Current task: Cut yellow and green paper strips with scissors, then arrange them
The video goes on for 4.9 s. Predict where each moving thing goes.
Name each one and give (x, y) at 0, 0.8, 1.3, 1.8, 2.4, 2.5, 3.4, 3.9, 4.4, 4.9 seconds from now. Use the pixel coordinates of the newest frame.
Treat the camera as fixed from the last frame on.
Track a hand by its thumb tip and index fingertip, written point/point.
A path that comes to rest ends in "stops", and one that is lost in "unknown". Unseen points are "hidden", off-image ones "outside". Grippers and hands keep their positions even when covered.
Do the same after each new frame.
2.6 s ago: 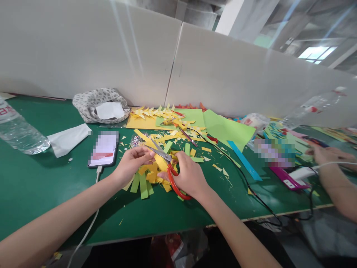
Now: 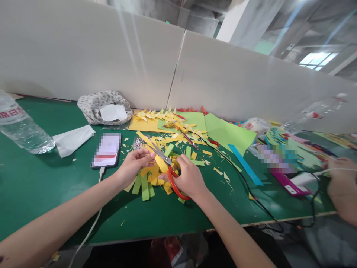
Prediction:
yellow paper strip: (159, 160) (160, 162) (159, 160) (160, 159) (160, 160) (160, 160) (152, 150) (152, 153) stops
left hand: (155, 154)/(154, 156) (160, 161)/(158, 162) (161, 163)/(158, 164) (157, 156)/(153, 157) (162, 165)/(161, 162) (162, 166)/(161, 164) (156, 156)/(155, 157) (157, 159)/(155, 159) stops

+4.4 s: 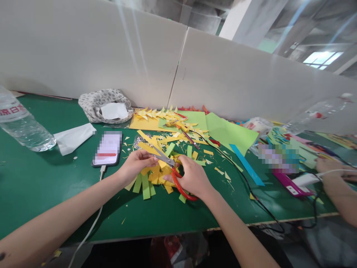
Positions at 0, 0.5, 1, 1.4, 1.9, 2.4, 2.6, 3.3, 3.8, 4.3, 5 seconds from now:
red-handled scissors: (174, 167) (174, 167) (174, 167) (177, 165) (173, 169) (177, 163) (183, 157) (181, 158) (186, 155) stops
yellow paper strip: (153, 153) (153, 152) (153, 154) (154, 154) (157, 159) (157, 159) (158, 158) (162, 159) (165, 163) (166, 163) (165, 160)
left hand: (158, 159)/(158, 158) (159, 159)/(158, 158) (160, 160)/(159, 160) (159, 158)/(157, 159) (162, 165)/(163, 162) (163, 167)/(162, 165) (161, 169)/(158, 162) (154, 156)/(158, 154) (162, 163)/(163, 159) (162, 163)/(161, 154) (156, 153)/(155, 146)
right hand: (169, 174)/(177, 167) (168, 175)/(182, 172) (169, 174)/(184, 173) (171, 171)/(179, 161) (166, 176)/(179, 170) (168, 169)/(184, 171) (172, 159)/(179, 162) (168, 168)/(173, 162) (175, 164)/(181, 159) (176, 163)/(184, 159) (176, 170)/(183, 162)

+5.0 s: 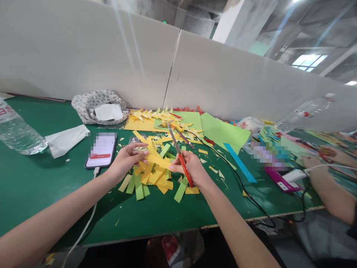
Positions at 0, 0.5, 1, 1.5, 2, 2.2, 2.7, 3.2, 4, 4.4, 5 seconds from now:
red-handled scissors: (180, 155) (177, 157) (176, 157) (173, 160) (169, 165) (170, 165) (169, 165) (172, 162) (170, 164) (169, 166) (168, 166)
yellow paper strip: (158, 159) (155, 160) (154, 158) (147, 149) (141, 144) (141, 145) (141, 145) (144, 148) (145, 149) (143, 146) (142, 147)
left hand: (149, 153)/(149, 146) (156, 160)/(155, 162) (154, 157)/(152, 161) (153, 157)/(151, 158) (151, 155)/(148, 156) (151, 155)/(149, 156) (152, 155)/(149, 156) (154, 158)/(152, 159) (151, 155)/(149, 157) stops
right hand: (170, 169)/(176, 161) (163, 167)/(172, 162) (162, 167)/(172, 162) (165, 166)/(171, 160) (165, 171)/(172, 162) (165, 171)/(172, 162) (164, 171)/(175, 168) (164, 167)/(178, 169) (163, 170)/(171, 159) (163, 172)/(171, 163) (162, 172)/(174, 168)

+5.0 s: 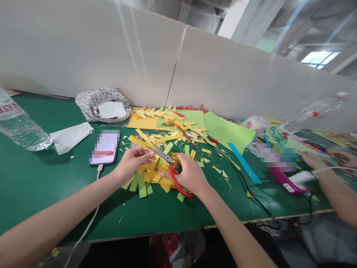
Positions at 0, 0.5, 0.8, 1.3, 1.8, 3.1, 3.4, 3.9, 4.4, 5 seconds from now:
red-handled scissors: (172, 165) (173, 165) (174, 164) (179, 157) (172, 163) (171, 165) (170, 165) (170, 166) (173, 162) (174, 161)
yellow paper strip: (145, 145) (146, 145) (147, 145) (157, 154) (155, 152) (152, 150) (152, 151) (153, 152) (156, 154) (156, 154)
left hand: (154, 153)/(153, 154) (155, 154)/(153, 155) (154, 154)/(153, 155) (162, 164)/(158, 163) (154, 154)/(153, 155) (153, 153)/(152, 155) (153, 154)/(153, 155) (153, 153)/(152, 155) (158, 159)/(156, 160) (153, 151)/(151, 154)
right hand: (166, 171)/(178, 167) (166, 171)/(181, 168) (167, 170)/(183, 168) (166, 167)/(172, 162) (167, 170)/(175, 160) (165, 172)/(173, 162) (164, 173)/(175, 167) (163, 172)/(179, 170) (165, 169)/(173, 166) (166, 168)/(174, 162)

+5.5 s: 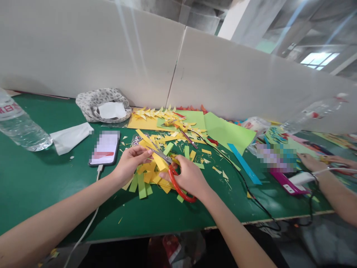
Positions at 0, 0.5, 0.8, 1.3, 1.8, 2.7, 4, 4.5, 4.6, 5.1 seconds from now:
red-handled scissors: (172, 166) (170, 166) (169, 166) (170, 165) (179, 157) (171, 167) (168, 167) stops
yellow paper strip: (156, 157) (157, 160) (158, 160) (158, 159) (155, 155) (149, 149) (155, 157) (156, 160) stops
left hand: (152, 151)/(151, 154) (154, 155)/(154, 156) (154, 154)/(153, 156) (154, 154)/(154, 156) (153, 152)/(150, 156) (142, 141)/(140, 142) (150, 149)/(148, 150) (153, 153)/(151, 154) stops
right hand: (165, 172)/(175, 167) (165, 172)/(174, 166) (164, 172)/(174, 167) (164, 171)/(177, 170) (168, 163)/(175, 163) (167, 173)/(179, 175) (163, 174)/(175, 175) (161, 173)/(171, 171) stops

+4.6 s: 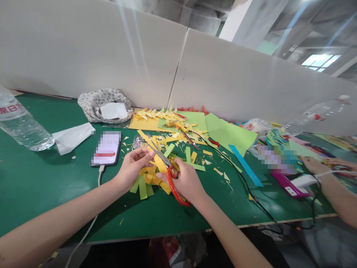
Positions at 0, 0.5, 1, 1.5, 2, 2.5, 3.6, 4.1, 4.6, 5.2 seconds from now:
red-handled scissors: (169, 169) (169, 168) (169, 168) (169, 167) (174, 163) (190, 150) (171, 161) (181, 154) (187, 149) (179, 144)
yellow paper strip: (158, 161) (159, 161) (158, 160) (159, 160) (160, 164) (150, 160) (156, 163) (166, 163) (154, 148) (161, 163)
left hand: (155, 154)/(154, 154) (156, 155)/(154, 156) (156, 155)/(155, 156) (156, 155)/(154, 156) (159, 159)/(156, 160) (152, 153)/(151, 138) (156, 152)/(159, 153) (159, 172)/(167, 163) (154, 152)/(153, 145) (162, 165)/(161, 158)
right hand: (163, 174)/(173, 171) (162, 173)/(172, 170) (162, 173)/(172, 171) (161, 173)/(174, 173) (163, 173)/(170, 168) (185, 159)/(189, 157) (160, 173)/(167, 168) (168, 162)/(176, 162) (172, 153)/(179, 155) (166, 152)/(174, 149)

